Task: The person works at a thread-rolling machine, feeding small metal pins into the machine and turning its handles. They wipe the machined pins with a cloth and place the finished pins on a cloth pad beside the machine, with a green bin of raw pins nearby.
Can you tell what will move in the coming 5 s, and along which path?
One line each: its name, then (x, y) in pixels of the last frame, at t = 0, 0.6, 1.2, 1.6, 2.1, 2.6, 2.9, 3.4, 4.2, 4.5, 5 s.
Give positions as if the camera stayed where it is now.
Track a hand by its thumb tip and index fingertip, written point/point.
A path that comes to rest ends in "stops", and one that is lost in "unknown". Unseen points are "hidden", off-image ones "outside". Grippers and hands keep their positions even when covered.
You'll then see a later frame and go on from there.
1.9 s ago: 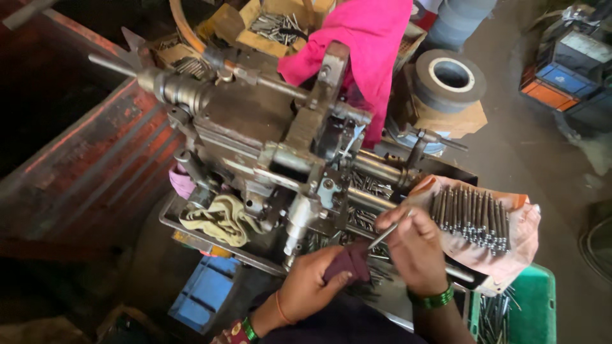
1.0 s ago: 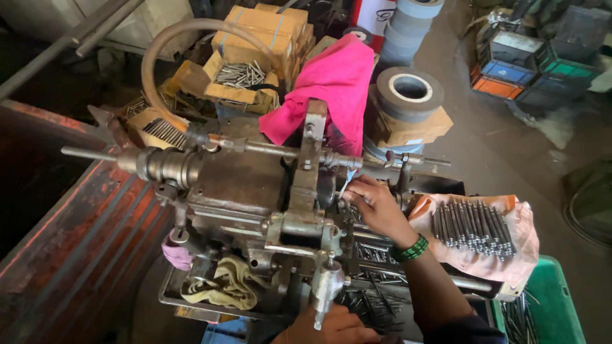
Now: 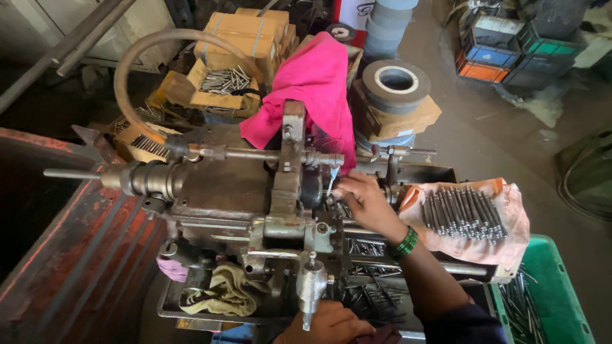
maroon wiping cloth: (382, 335) (382, 337) (382, 332) (383, 333) (384, 335) (385, 331) (378, 317) (381, 307) (374, 325) (358, 343) (228, 313)
small steel pin: hidden hidden hidden hidden hidden hidden hidden (506, 211) (411, 197) (380, 189) (360, 185)
left hand: (358, 336)/(366, 332) (357, 335)/(365, 331) (360, 334)/(365, 331) (359, 326)/(370, 322) (357, 335)/(364, 329) (363, 343)/(375, 317) (365, 330)/(371, 304) (372, 318)/(374, 294) (366, 338)/(368, 312) outside/(351, 327) (252, 318)/(244, 312)
right hand: (339, 194)/(339, 190) (365, 194)/(358, 188) (376, 169)/(358, 152) (359, 153)/(348, 116) (371, 150)/(354, 124) (436, 231)/(431, 212) (508, 197)/(508, 188) (507, 200)/(510, 193) (409, 201)/(407, 189) (377, 191)/(374, 182) (370, 194)/(367, 185)

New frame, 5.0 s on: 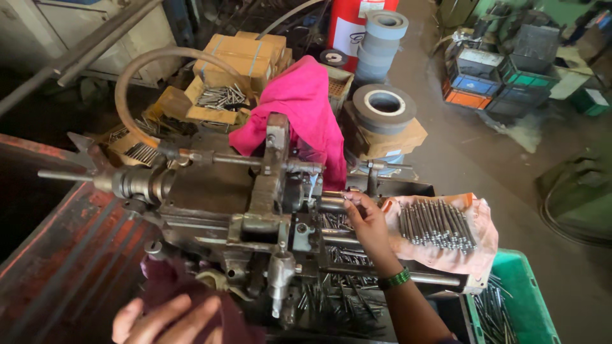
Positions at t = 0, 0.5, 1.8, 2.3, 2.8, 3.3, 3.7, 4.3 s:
maroon wiping cloth: (196, 301) (281, 270) (275, 279) (278, 280) (281, 281) (284, 282) (311, 284) (314, 282)
small steel pin: (337, 195) (332, 197) (331, 199) (334, 199) (335, 203) (346, 203) stops
left hand: (218, 307)/(211, 301) (289, 271)/(296, 253) (284, 299)/(282, 257) unknown
right hand: (345, 204)/(343, 196) (343, 202)/(342, 195) (336, 205)/(336, 196) (329, 201)/(329, 192) (333, 203)/(330, 198) (344, 204)/(340, 200) (349, 205)/(346, 204) (349, 207)/(346, 209)

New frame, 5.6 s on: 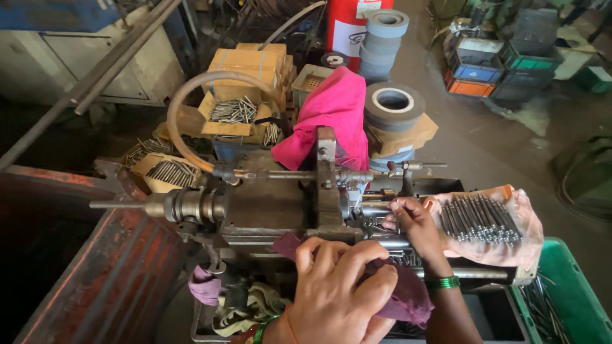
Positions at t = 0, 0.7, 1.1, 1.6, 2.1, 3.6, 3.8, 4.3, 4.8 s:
maroon wiping cloth: (387, 287) (376, 293) (392, 292) (397, 293) (401, 292) stops
small steel pin: (390, 205) (389, 205) (392, 204) (372, 204) (359, 207) (372, 206) (364, 205) stops
left hand: (389, 312)/(393, 271) (387, 319)/(384, 279) (399, 317)/(397, 274) (403, 309)/(403, 270) (411, 305)/(407, 272) (415, 305)/(409, 269) stops
right hand: (395, 205)/(389, 205) (391, 201)/(386, 202) (393, 203)/(389, 201) (377, 209)/(377, 207) (363, 207)/(370, 210) (397, 205)/(388, 200) (387, 206)/(377, 200) (385, 211)/(361, 194) (393, 232)/(371, 202)

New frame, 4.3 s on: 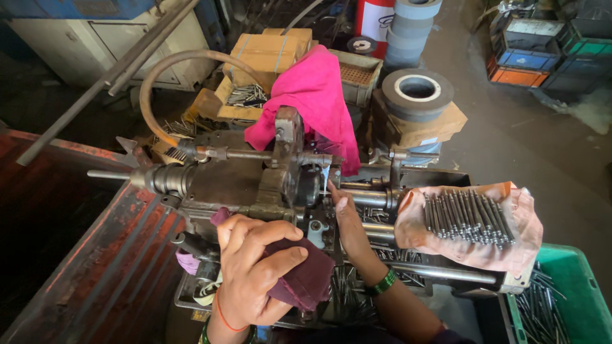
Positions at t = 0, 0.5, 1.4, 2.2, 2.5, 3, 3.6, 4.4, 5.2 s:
right hand: (344, 198)/(329, 180) (346, 219)/(336, 188) (344, 222)/(335, 189) (348, 222)/(334, 190) (349, 221)/(335, 190) (349, 220)/(336, 191) (364, 216)/(361, 200) (419, 220)/(427, 192) (420, 227)/(423, 192)

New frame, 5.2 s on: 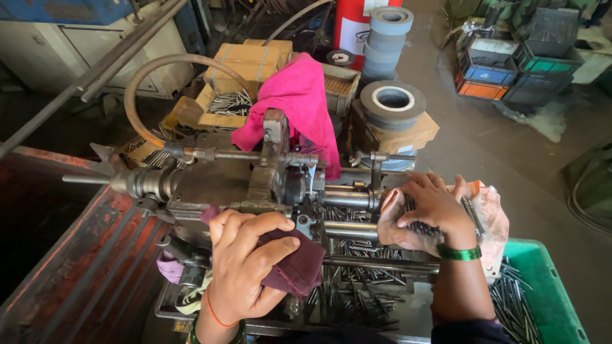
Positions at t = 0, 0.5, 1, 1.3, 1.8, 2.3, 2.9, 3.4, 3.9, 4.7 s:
maroon wiping cloth: (289, 262) (289, 260) (293, 257) (294, 258) (296, 259) (309, 251) (323, 236) (322, 236) (308, 236) (270, 251)
small steel pin: hidden hidden (369, 190) (335, 189) (338, 192) (339, 190) (332, 193) (331, 192) stops
left hand: (298, 271)/(292, 240) (300, 274)/(292, 241) (302, 275)/(294, 240) (306, 274)/(297, 239) (315, 276)/(306, 240) (322, 268)/(312, 239) (314, 260)/(306, 234) (308, 259)/(300, 234) (301, 255)/(292, 234) (259, 260)/(253, 246)
right hand: (400, 225)/(402, 192) (402, 216)/(408, 189) (371, 198)/(367, 190) (342, 190)/(336, 188) (348, 190)/(342, 192) (346, 188)/(343, 189) (336, 194)/(329, 193) stops

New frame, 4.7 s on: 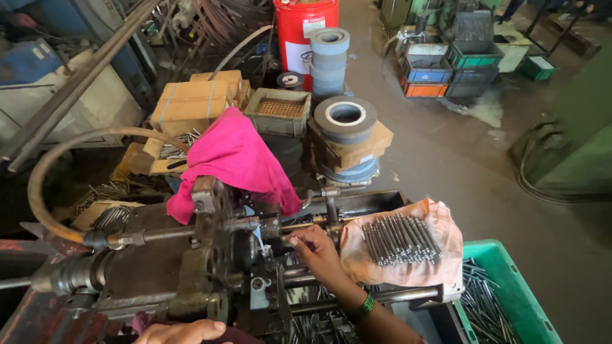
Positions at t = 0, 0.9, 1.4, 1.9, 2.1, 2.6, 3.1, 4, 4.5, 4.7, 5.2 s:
maroon wiping cloth: (225, 336) outside outside (98, 322) (123, 295) (102, 312) stops
small steel pin: (286, 239) (290, 242) (296, 242) (296, 238) (294, 240) (275, 247) (268, 248) (281, 246) (284, 245) (283, 244) (269, 248)
left hand: (219, 341)/(210, 326) (239, 339)/(240, 338) outside (141, 302)/(138, 272) (162, 285)/(152, 249) (137, 333)/(115, 304) outside outside outside outside outside
right hand: (292, 240)/(288, 239) (289, 236)/(286, 238) (297, 239)/(297, 243) (302, 239)/(299, 243) (301, 241)/(299, 244) (283, 249)/(285, 245) (270, 249)/(282, 250) (296, 245)/(299, 249) (306, 239)/(298, 236) (303, 239)/(295, 235) (288, 251)/(273, 237)

